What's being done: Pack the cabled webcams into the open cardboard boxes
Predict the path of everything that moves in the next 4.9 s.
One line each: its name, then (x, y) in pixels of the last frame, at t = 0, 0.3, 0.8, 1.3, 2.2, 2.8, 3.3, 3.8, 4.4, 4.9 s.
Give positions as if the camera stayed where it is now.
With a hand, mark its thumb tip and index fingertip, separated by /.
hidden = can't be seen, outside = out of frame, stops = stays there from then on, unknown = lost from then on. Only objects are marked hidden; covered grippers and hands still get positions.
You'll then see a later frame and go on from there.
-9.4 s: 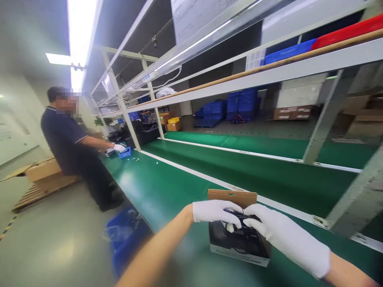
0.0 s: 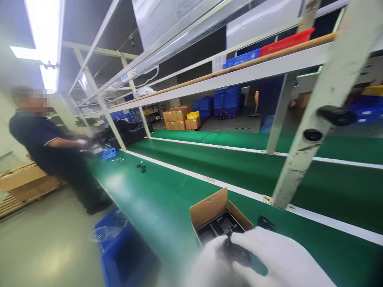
open cardboard box with black insert: (218, 222) (218, 222) (218, 222) (217, 227) (213, 215) (213, 215) (213, 215) (214, 217) (215, 209) (228, 176)
black cabled webcam: (236, 252) (247, 271) (243, 270) (266, 272) (261, 231) (225, 213) (204, 218) (219, 212) (216, 216) (228, 180)
left hand: (209, 247)/(221, 238) (232, 254)/(259, 264) outside/(241, 261) (230, 267)/(232, 265) unknown
right hand: (242, 258)/(239, 255) (251, 281)/(256, 285) (257, 286)/(233, 261) (271, 280)/(248, 261) (264, 246)/(254, 222) (228, 206)/(225, 208) (202, 221)/(193, 200) (220, 208)/(210, 197) (227, 230)/(229, 228) (234, 191)/(236, 189)

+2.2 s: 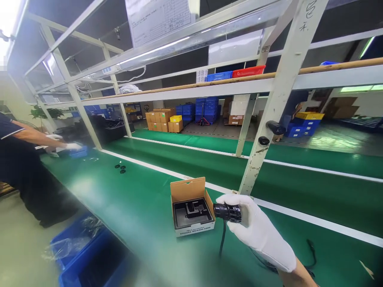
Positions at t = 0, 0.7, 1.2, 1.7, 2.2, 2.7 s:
open cardboard box with black insert: (192, 210) (192, 210) (192, 210) (193, 210) (193, 204) (205, 174)
black cabled webcam: (228, 213) (201, 206) (185, 209) (197, 204) (194, 210) (205, 178)
right hand: (230, 222)/(224, 204) (204, 200)/(201, 201) (183, 212)/(176, 195) (199, 199)/(190, 191) (203, 220)/(205, 218) (209, 187)/(211, 185)

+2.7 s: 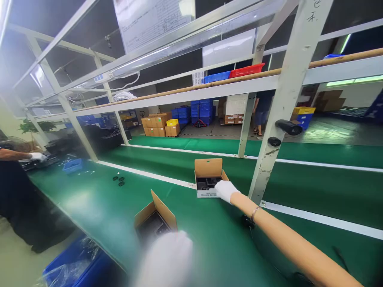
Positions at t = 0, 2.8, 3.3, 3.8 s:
open cardboard box with black insert: (210, 180) (289, 190) stops
black cabled webcam: (211, 184) (287, 192) stops
right hand: (217, 194)/(219, 192) (230, 270)/(220, 263) unknown

